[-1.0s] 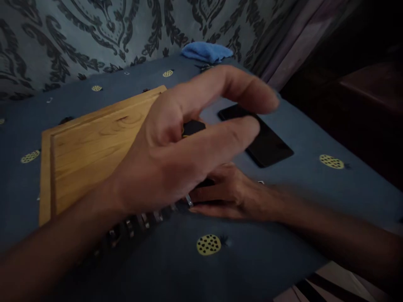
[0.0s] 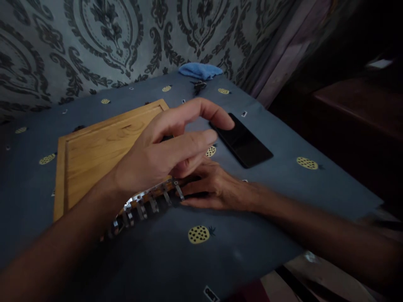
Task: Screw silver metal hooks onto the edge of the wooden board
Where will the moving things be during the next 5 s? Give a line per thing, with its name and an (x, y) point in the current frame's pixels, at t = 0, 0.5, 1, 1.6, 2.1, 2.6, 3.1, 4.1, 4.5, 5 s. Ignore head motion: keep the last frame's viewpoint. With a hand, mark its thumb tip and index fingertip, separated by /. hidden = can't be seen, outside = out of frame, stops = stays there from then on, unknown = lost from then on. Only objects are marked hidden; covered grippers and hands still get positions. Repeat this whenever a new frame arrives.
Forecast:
yellow and black screwdriver: (165, 149) (158, 161) (163, 165) (176, 148) (167, 143) hidden hidden hidden hidden hidden
left hand: (222, 132)/(233, 129) (164, 101)/(172, 112) (175, 103)/(186, 116) (236, 108)/(229, 158) (213, 93)/(213, 143) unknown
right hand: (181, 205)/(178, 200) (182, 206)/(178, 199) (182, 206)/(178, 198) (182, 205)/(180, 200) (181, 205)/(180, 200) (181, 205)/(179, 199) (185, 203)/(179, 195) (185, 204)/(176, 192) stops

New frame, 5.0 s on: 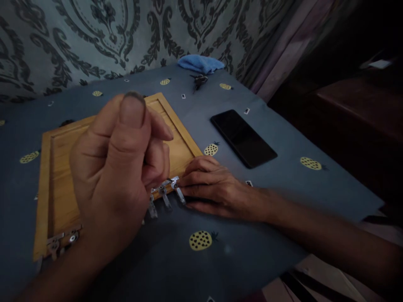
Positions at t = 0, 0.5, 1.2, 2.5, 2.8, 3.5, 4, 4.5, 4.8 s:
yellow and black screwdriver: hidden hidden (159, 142) hidden (166, 171) (180, 162) (181, 156) (180, 154) (173, 150)

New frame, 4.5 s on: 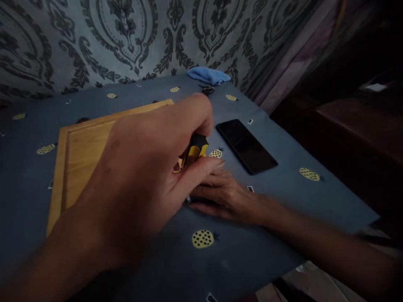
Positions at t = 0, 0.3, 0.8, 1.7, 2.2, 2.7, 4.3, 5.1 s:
yellow and black screwdriver: (195, 153) (190, 149) (201, 155) (196, 148) (193, 148) (185, 155) (180, 150) (183, 146)
left hand: (211, 155)/(211, 149) (209, 150)/(209, 130) (187, 159)/(219, 148) (208, 152)/(197, 152) (205, 151)/(192, 153) (184, 159)/(200, 144) (196, 157)/(203, 149) (188, 152)/(196, 135)

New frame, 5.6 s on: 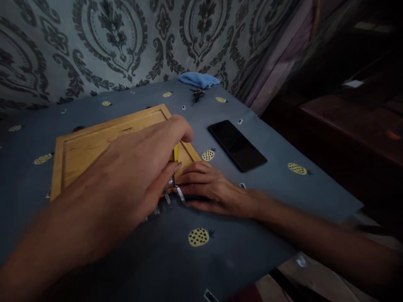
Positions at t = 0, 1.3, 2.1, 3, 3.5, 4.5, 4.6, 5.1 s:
yellow and black screwdriver: (175, 154) (174, 157) (168, 160) (168, 163) (163, 161) (168, 163) stops
left hand: (168, 155)/(188, 147) (172, 156)/(195, 125) (170, 166)/(192, 124) (173, 167)/(187, 125) (169, 169)/(186, 120) (172, 171)/(192, 124) (175, 170)/(192, 125) (174, 170)/(189, 123)

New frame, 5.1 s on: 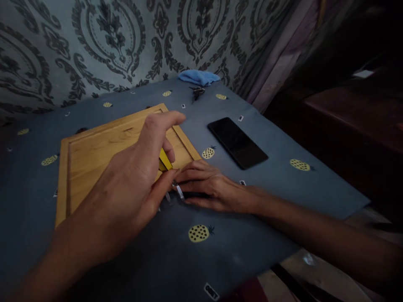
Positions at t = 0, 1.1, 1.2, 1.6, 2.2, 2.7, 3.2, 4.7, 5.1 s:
yellow and black screwdriver: (164, 160) (164, 161) (163, 161) (172, 158) (163, 153) (175, 167) (175, 166) (226, 137) (216, 144)
left hand: (172, 168)/(185, 123) (167, 169)/(186, 122) (170, 168)/(187, 120) (180, 167)/(178, 120) (176, 159)/(168, 158) (183, 171)/(178, 170) (181, 172)/(179, 174) (190, 202)/(176, 181) (183, 197)/(176, 186)
right hand: (183, 203)/(170, 195) (184, 204)/(170, 196) (183, 204)/(170, 193) (183, 203)/(173, 194) (184, 204)/(170, 194) (183, 203)/(172, 194) (183, 205)/(174, 194) (206, 149)/(207, 132) (199, 157)/(197, 144)

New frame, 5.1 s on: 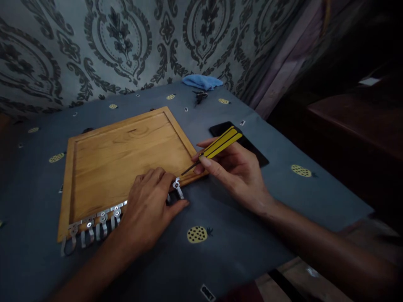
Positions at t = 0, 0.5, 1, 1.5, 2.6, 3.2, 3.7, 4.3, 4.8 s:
yellow and black screwdriver: (216, 147) (213, 156) (212, 151) (199, 154) (205, 153) (202, 156) (182, 157) (180, 153) (193, 153)
left hand: (182, 198)/(176, 187) (183, 201)/(178, 186) (179, 201)/(176, 187) (172, 197)/(177, 188) (181, 198)/(177, 187) (180, 198)/(176, 187) (184, 197)/(176, 186) stops
right hand: (199, 159)/(198, 146) (196, 167)/(195, 158) (196, 163)/(197, 161) (189, 156)/(197, 164) (189, 163)/(190, 156) (184, 168)/(184, 158) (162, 173)/(171, 172) (163, 167)/(166, 147) (178, 160)/(183, 145)

